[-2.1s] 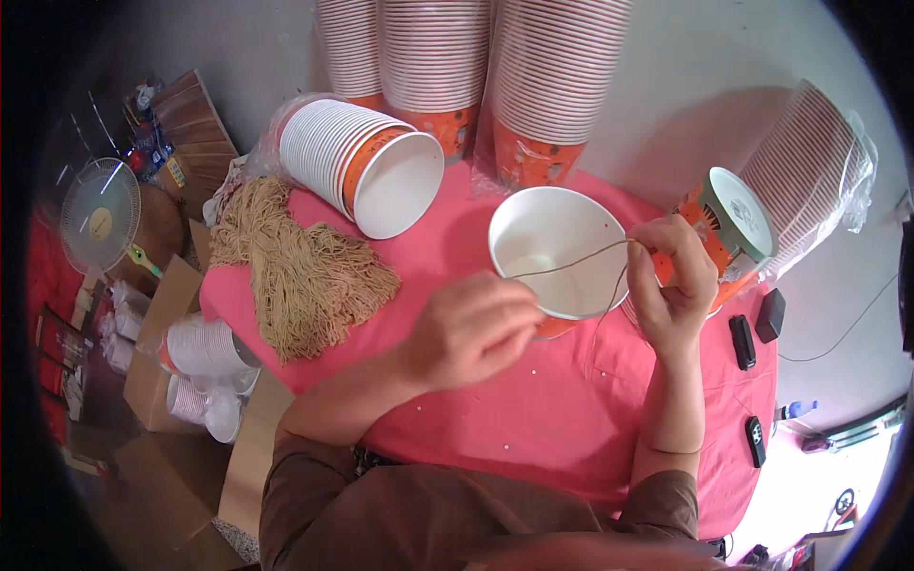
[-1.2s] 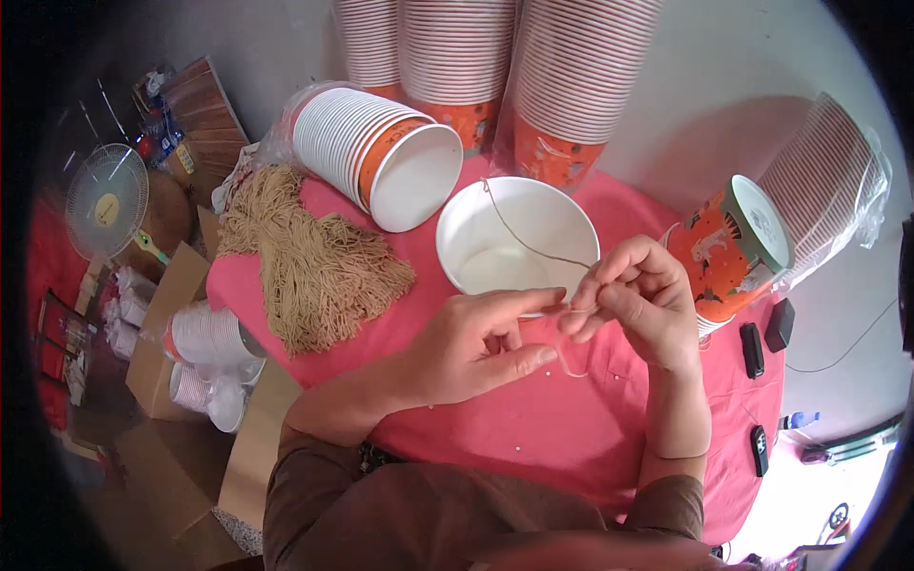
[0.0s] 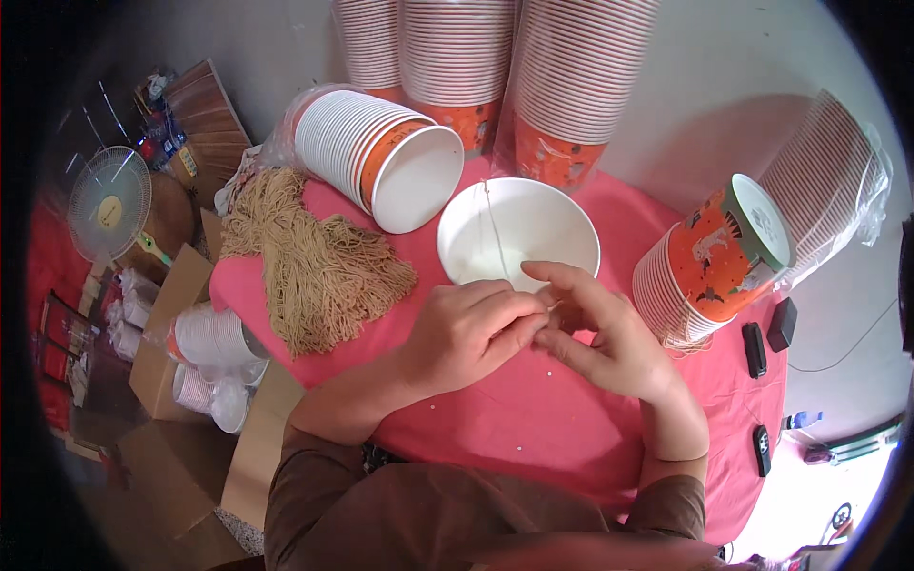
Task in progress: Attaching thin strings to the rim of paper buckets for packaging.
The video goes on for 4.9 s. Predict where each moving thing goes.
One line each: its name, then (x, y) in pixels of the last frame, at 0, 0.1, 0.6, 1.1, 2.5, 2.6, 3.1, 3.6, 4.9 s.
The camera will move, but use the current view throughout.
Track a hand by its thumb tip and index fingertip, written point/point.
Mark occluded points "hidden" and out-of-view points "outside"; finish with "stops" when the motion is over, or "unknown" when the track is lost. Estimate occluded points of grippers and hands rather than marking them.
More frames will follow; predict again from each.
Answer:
orange printed paper bucket: (517, 250) (517, 250) (517, 250) (518, 247) (595, 236) (590, 236) (579, 243) (576, 240) (566, 249)
thin tan string: (500, 254) (500, 255) (501, 254) (504, 263) (584, 222) (583, 226) (579, 240) (572, 240) (561, 240)
left hand: (535, 315)/(532, 311) (537, 316)/(532, 309) (529, 309)/(523, 301) (528, 328)/(528, 306) (518, 311)/(529, 294) (521, 306)/(530, 292) (516, 286)/(526, 264) (530, 298)/(525, 289) (532, 307)/(535, 274)
right hand: (542, 335)/(532, 276) (547, 329)/(534, 282) (553, 305)/(543, 296) (571, 288)/(571, 279) (568, 319)/(567, 311) (566, 324)/(561, 311) (562, 315)/(556, 299) (558, 302)/(547, 286) (544, 320)/(548, 303)

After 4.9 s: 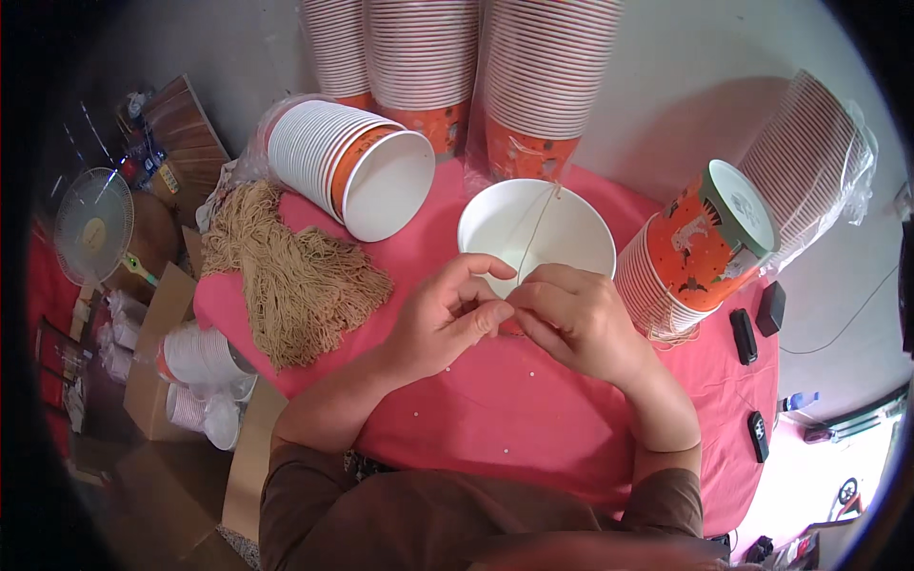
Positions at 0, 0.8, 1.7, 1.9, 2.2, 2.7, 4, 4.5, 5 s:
left hand: (506, 310)/(507, 275) (484, 288)/(485, 280) (492, 294)/(498, 294) (495, 297)/(502, 289) (493, 299)/(491, 293) (489, 300)/(491, 302) (498, 310)/(495, 302) (502, 308)/(502, 298) (488, 297)/(491, 296)
right hand: (518, 322)/(521, 305) (538, 308)/(535, 293) (515, 310)/(515, 284) (532, 299)/(532, 283) (538, 302)/(546, 291) (521, 310)/(525, 296) (520, 306)/(520, 303) (519, 306)/(529, 304) (505, 315)/(507, 302)

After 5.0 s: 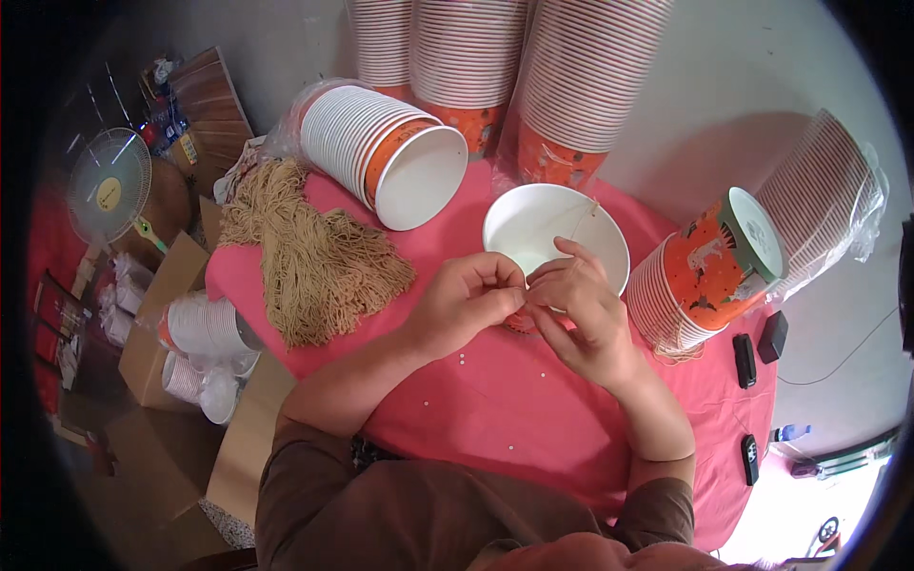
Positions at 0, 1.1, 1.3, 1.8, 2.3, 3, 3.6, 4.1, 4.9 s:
orange printed paper bucket: (553, 248) (555, 253) (558, 254) (553, 258) (553, 257) (556, 266) (553, 258) (533, 254) (795, 200)
thin tan string: (574, 236) (598, 259) (600, 258) (595, 260) (602, 258) (605, 256) (605, 260) (559, 222) hidden
left hand: (516, 293)/(518, 292) (516, 291)/(518, 283) (517, 297)/(516, 293) (510, 284)/(516, 277) (516, 293)/(516, 285) (512, 305)/(510, 297) (487, 285)/(498, 267) (458, 212)/(470, 211) (488, 233)/(497, 227)
right hand: (530, 311)/(535, 299) (548, 300)/(557, 288) (558, 296)/(564, 284) (550, 309)/(559, 297) (559, 312)/(553, 287) (640, 247)/(645, 237) (632, 257)/(633, 251) (606, 305)/(609, 252) (870, 210)/(862, 188)

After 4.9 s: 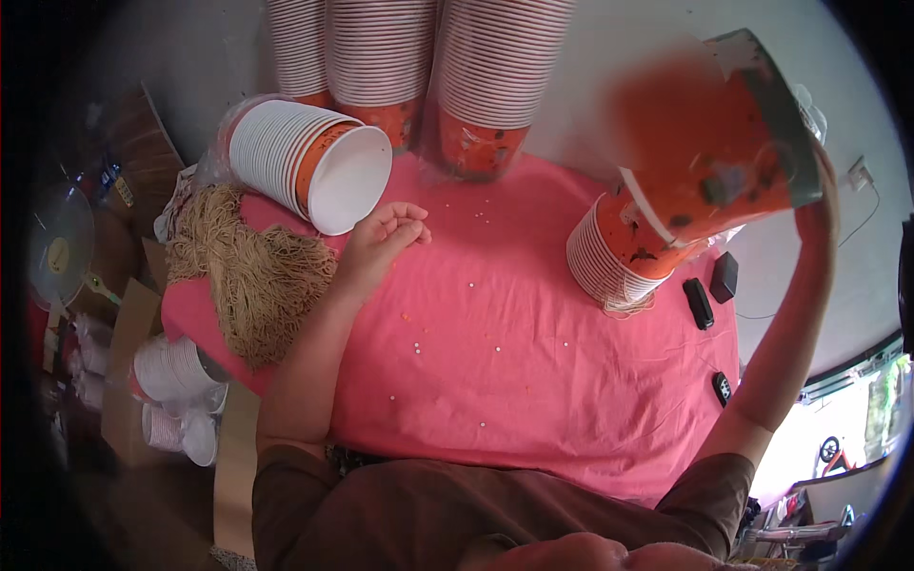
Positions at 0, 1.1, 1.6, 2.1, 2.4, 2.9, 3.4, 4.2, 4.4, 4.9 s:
orange printed paper bucket: (714, 143) (662, 197) (660, 205) stops
orange printed paper bucket: (344, 177) (344, 177) (344, 177) (345, 177) (344, 175) (443, 210) (451, 209) stops
left hand: (416, 225)/(423, 217) (419, 240)/(425, 236) (424, 243)/(429, 240) (321, 184)/(313, 171) (327, 201)/(317, 195) (382, 219)/(379, 195) (399, 218)/(404, 208) (333, 202)/(332, 198) (332, 249)/(330, 239) (335, 265)/(331, 260)
right hand: (801, 142)/(790, 123) (730, 184)/(715, 167) (725, 196)/(713, 177) (730, 177)/(734, 164) (534, 239)/(538, 216) (471, 266)/(457, 244) (478, 260)/(468, 246) (463, 263)/(469, 252) stops

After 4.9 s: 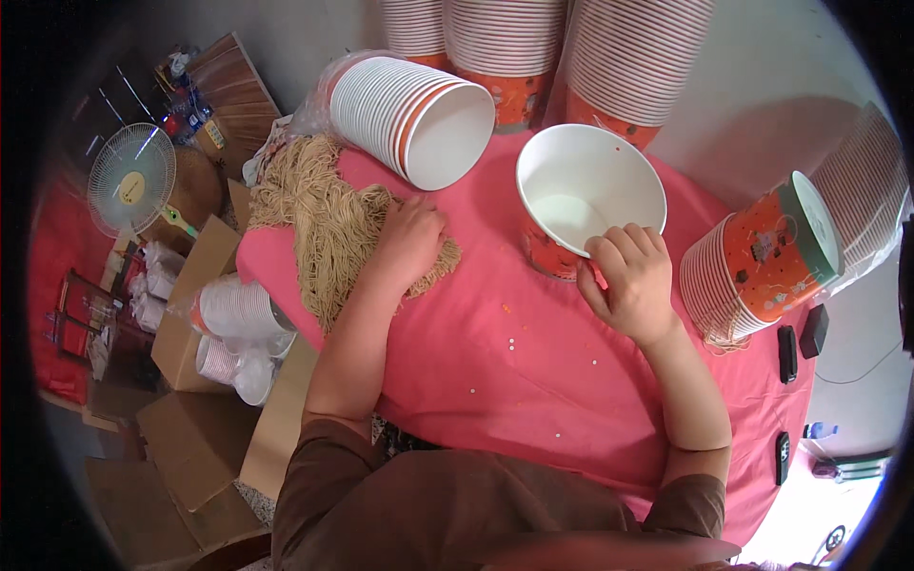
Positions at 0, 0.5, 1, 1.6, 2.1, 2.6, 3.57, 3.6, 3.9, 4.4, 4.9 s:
orange printed paper bucket: (587, 200) (587, 199) (616, 215) (634, 232) (633, 234) (635, 237) (645, 249) (645, 248) (641, 251) (634, 238) (620, 240)
thin tan string: hidden (465, 210) (578, 264) (567, 261) (576, 259) (591, 257) (654, 272) (654, 274) (656, 276) (670, 272) (615, 288)
left hand: (440, 235)/(436, 229) (457, 216)/(453, 206) (562, 265)/(561, 255) (560, 264)/(555, 256) (567, 265)/(565, 253) (575, 263)/(567, 258) (560, 289)/(569, 248) (563, 295)/(575, 247) (566, 310)/(587, 261) (550, 265)/(566, 223) (546, 274)/(570, 231)
right hand: (586, 268)/(596, 253) (588, 266)/(595, 253) (597, 275)/(601, 258) (597, 289)/(608, 274) (614, 267)/(615, 262) (599, 257)/(590, 250) (765, 213)/(757, 208) (766, 213)/(758, 207) (813, 232)/(801, 223) (873, 284)/(855, 269) (648, 258)/(651, 246)

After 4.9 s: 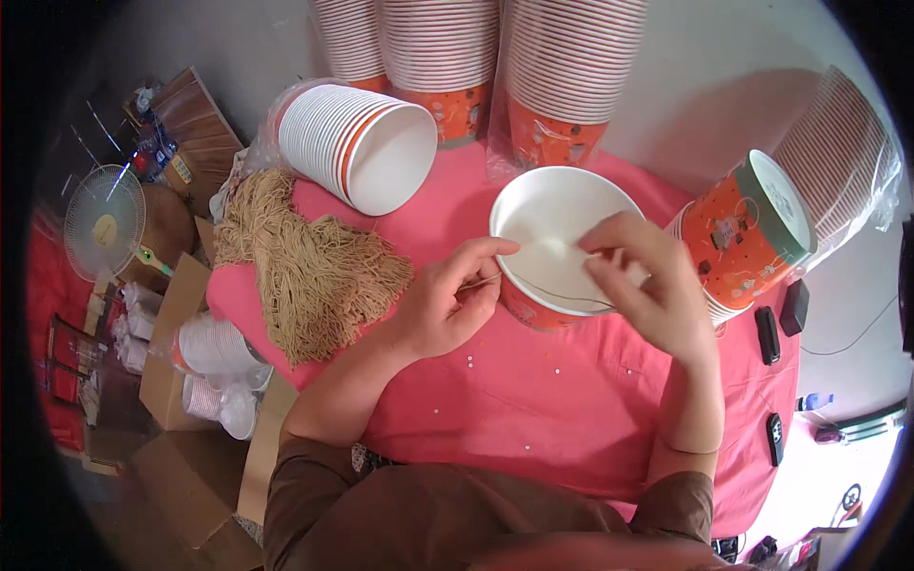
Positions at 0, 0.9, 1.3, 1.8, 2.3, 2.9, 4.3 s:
thin tan string: (564, 297) (486, 268) (482, 270) (482, 268) (534, 312) (544, 330) (535, 259)
left hand: (492, 289)/(511, 244) (491, 275)/(508, 251) (489, 276)/(507, 252) (486, 277)/(505, 254) (489, 275)/(502, 237) (475, 280)/(496, 275) (447, 223)/(453, 221)
right hand: (591, 264)/(594, 251) (568, 298)/(555, 284) (562, 293)/(555, 279) (541, 320)/(553, 314) (550, 317)/(556, 304) (561, 304)/(574, 307) (568, 246)/(566, 256)

